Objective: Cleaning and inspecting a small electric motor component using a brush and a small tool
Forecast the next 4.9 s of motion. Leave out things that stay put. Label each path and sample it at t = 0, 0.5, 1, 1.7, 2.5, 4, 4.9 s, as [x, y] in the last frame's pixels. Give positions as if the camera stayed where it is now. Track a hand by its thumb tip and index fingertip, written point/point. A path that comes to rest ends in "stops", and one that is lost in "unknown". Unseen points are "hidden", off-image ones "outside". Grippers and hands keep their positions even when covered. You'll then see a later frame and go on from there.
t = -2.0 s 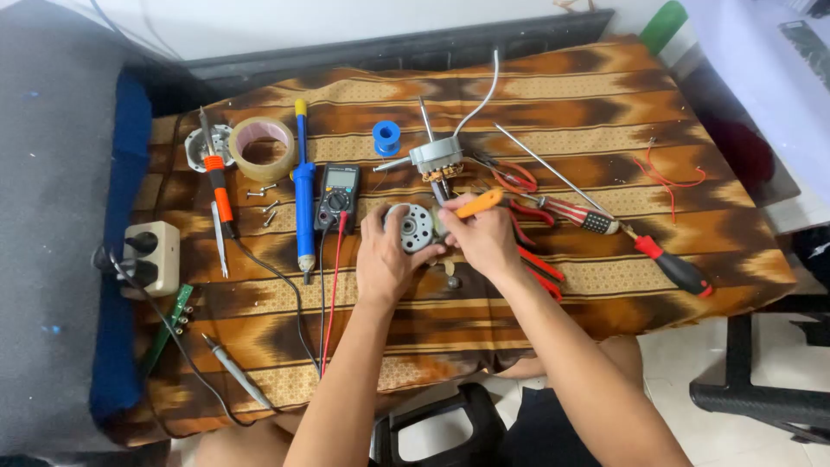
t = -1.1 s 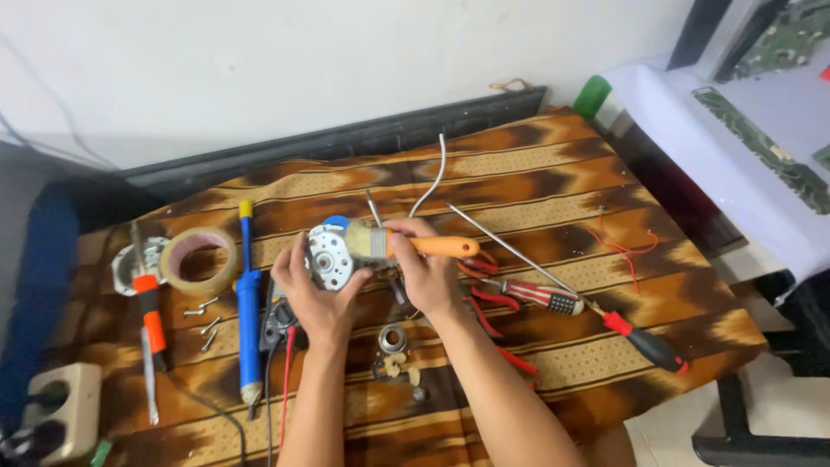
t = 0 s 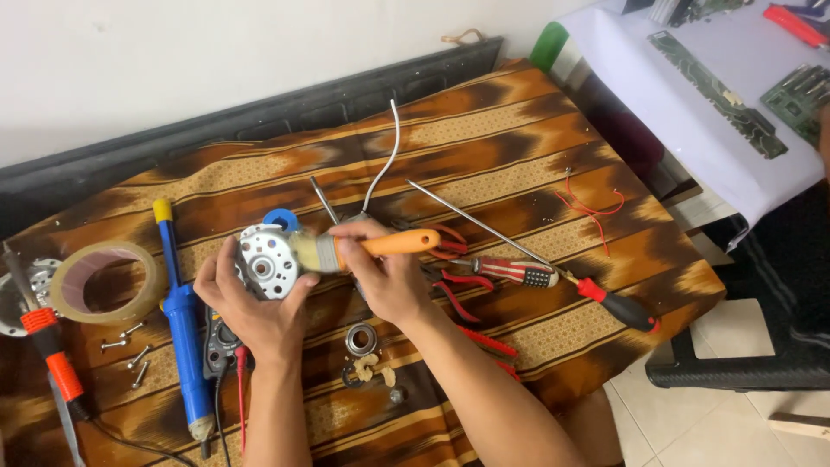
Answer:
round perforated metal motor end cap: [266, 262] [270, 261] [271, 257] [275, 261] [249, 265] [287, 271] [319, 294]
orange-handled paintbrush: [363, 248] [372, 256] [394, 231] [374, 246] [379, 252] [397, 252] [349, 276]
left hand: [321, 279]/[228, 242] [323, 283]/[229, 239] [327, 279]/[231, 237] [333, 280]/[232, 236] [188, 288]/[220, 238] [208, 262]/[280, 230] [313, 287]/[340, 252]
right hand: [342, 243]/[332, 232] [346, 247]/[336, 250] [374, 224]/[363, 206] [340, 244]/[330, 233] [351, 247]/[339, 228] [373, 247]/[360, 224] [326, 264]/[319, 252]

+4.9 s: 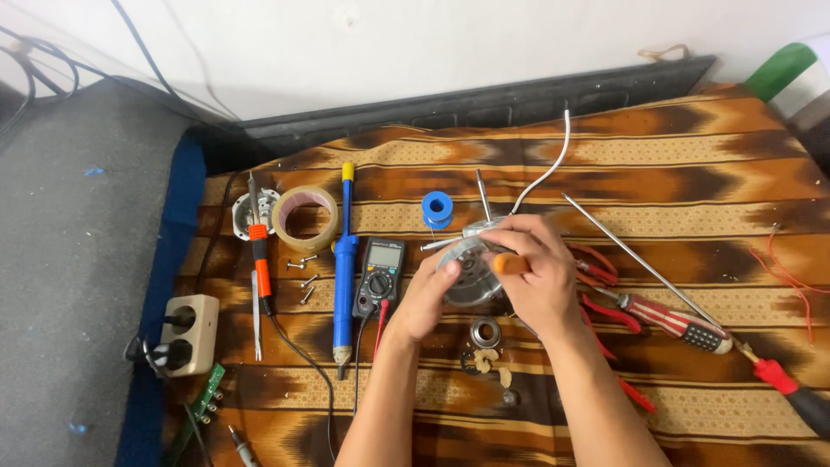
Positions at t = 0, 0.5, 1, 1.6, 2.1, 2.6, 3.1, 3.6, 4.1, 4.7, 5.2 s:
round perforated metal motor end cap: [469, 272] [461, 275] [461, 280] [456, 285] [459, 282] [453, 280] [465, 284] [469, 285] [470, 281] [470, 276] [459, 277]
orange-handled paintbrush: [502, 265] [499, 298] [505, 317] [517, 312] [521, 298] [516, 299] [507, 282] [506, 274] [495, 272] [504, 280] [510, 300]
left hand: [468, 265]/[493, 242] [481, 283]/[481, 240] [465, 290]/[457, 257] [473, 293]/[453, 275] [472, 288]/[456, 257] [459, 281]/[453, 266] [451, 261]/[455, 243] [452, 257]/[451, 241] [460, 259]/[454, 239] [462, 256]/[457, 241] [469, 275]/[458, 244]
right hand: [483, 248]/[482, 235] [483, 260]/[479, 254] [481, 280]/[480, 258] [485, 288]/[471, 267] [487, 280]/[475, 263] [482, 278]/[469, 261] [476, 256]/[472, 248] [476, 257]/[471, 249] [470, 252]/[473, 245] [472, 252]/[470, 239] [479, 267]/[471, 254]

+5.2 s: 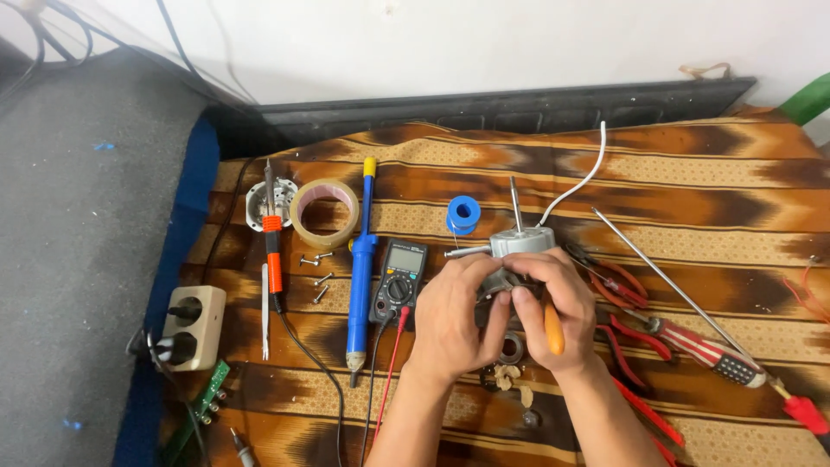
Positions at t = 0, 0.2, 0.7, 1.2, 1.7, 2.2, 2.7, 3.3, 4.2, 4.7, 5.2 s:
round perforated metal motor end cap: [498, 293] [498, 293] [504, 298] [502, 297] [504, 297] [507, 297] [502, 304] [488, 299] [497, 298] [496, 295] [483, 303]
orange-handled paintbrush: [551, 322] [557, 325] [569, 332] [565, 335] [565, 331] [568, 334] [573, 328] [555, 331] [549, 333] [536, 309] [537, 284]
left hand: [511, 291]/[502, 258] [512, 298]/[505, 261] [514, 302]/[500, 279] [501, 303]/[498, 289] [507, 303]/[499, 293] [507, 309]/[502, 301] [514, 313]/[495, 303] [500, 297]/[489, 283] [503, 297]/[494, 284] [488, 275]/[492, 253] [473, 273]/[476, 250]
right hand: [519, 283]/[511, 268] [522, 289]/[512, 274] [531, 300]/[526, 284] [527, 306]/[521, 281] [525, 301]/[521, 282] [525, 305]/[521, 288] [531, 304]/[520, 287] [517, 298]/[510, 276] [516, 296]/[517, 272] [509, 275]/[506, 261] [504, 278]/[500, 268]

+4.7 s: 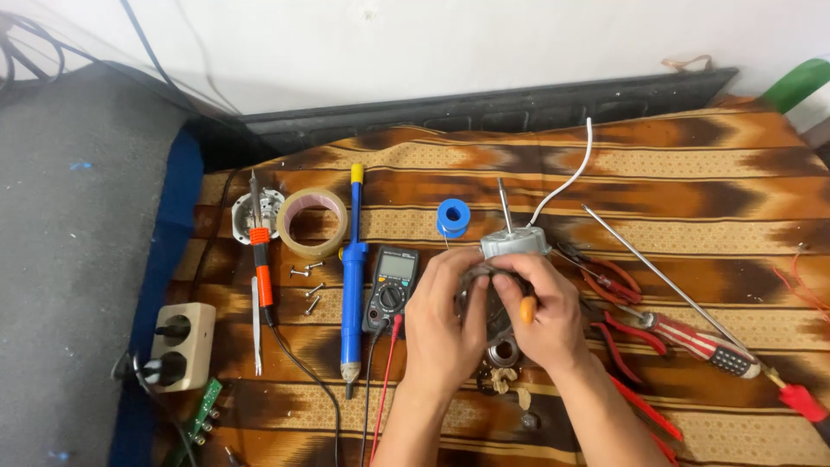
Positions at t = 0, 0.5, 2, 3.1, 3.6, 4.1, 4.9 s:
round perforated metal motor end cap: [488, 298] [476, 306] [473, 308] [474, 308] [455, 315] stops
orange-handled paintbrush: [529, 310] [529, 284] [527, 289] [522, 295] [484, 296] [471, 292] [475, 291]
left hand: [479, 279]/[481, 256] [464, 277]/[466, 254] [460, 279]/[462, 258] [464, 273]/[465, 264] [442, 279]/[444, 262] [426, 277]/[432, 261] [438, 277]/[447, 266]
right hand: [500, 277]/[497, 263] [496, 280]/[492, 269] [493, 281]/[485, 272] [490, 284]/[482, 275] [478, 285]/[477, 280] [471, 281]/[472, 273] [481, 284]/[474, 273]

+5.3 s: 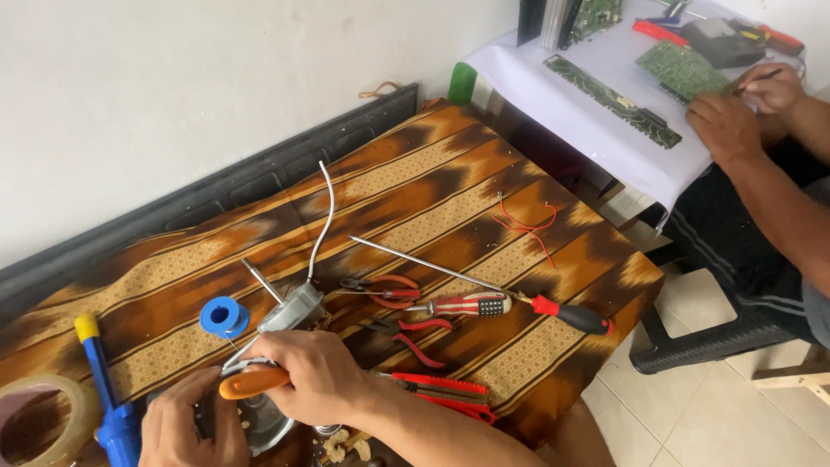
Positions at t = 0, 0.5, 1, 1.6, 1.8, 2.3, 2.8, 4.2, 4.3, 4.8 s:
round perforated metal motor end cap: [257, 413] [253, 412] [251, 410] [240, 398] [232, 413] [255, 432] [248, 411] [239, 384] stops
orange-handled paintbrush: [261, 380] [258, 379] [259, 378] [264, 370] [259, 378] [255, 412] [283, 366] [327, 362] [335, 350] [336, 344]
left hand: [217, 379]/[218, 370] [216, 372]/[213, 368] [220, 369]/[213, 370] [198, 386]/[193, 374] [206, 385]/[206, 377] [234, 383]/[239, 387] [228, 385]/[211, 360] [226, 380]/[220, 361] stops
right hand: [268, 372]/[248, 363] [264, 371]/[251, 363] [267, 368]/[256, 359] [258, 362]/[259, 344] [249, 376]/[258, 359] [235, 381]/[221, 371] [258, 350]/[255, 338] [275, 353]/[276, 347] [284, 348]/[284, 341] [286, 346]/[272, 331]

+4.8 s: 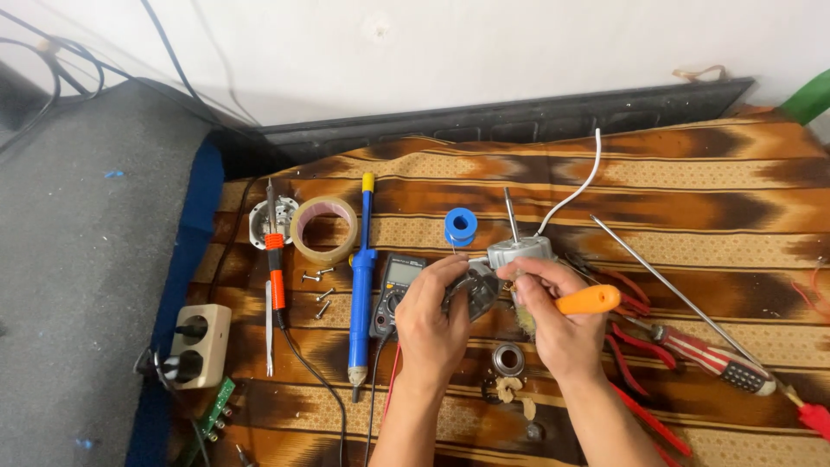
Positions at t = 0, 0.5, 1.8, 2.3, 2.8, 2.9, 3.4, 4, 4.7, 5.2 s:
round perforated metal motor end cap: [472, 291] [476, 296] [485, 300] [482, 310] [484, 318] [480, 315] [478, 314] [481, 315] [485, 308] [491, 306]
orange-handled paintbrush: [565, 305] [546, 323] [523, 321] [522, 302] [539, 289] [528, 292] [508, 296] [502, 298] [527, 337] [526, 344]
left hand: [459, 281]/[467, 265] [467, 283]/[475, 272] [483, 279]/[491, 267] [472, 285]/[474, 268] [469, 283]/[477, 275] [465, 279]/[475, 271] [466, 277]/[476, 269] [466, 275]/[477, 269] [506, 302]/[497, 280] [487, 302]/[490, 287]
right hand: [518, 280]/[513, 262] [497, 286]/[499, 283] [490, 282]/[493, 278] [490, 273]/[495, 270] [501, 272]/[498, 262] [497, 276]/[496, 265] [490, 277]/[487, 273] [491, 276]/[488, 275] [512, 293]/[513, 285] [507, 293]/[513, 289]

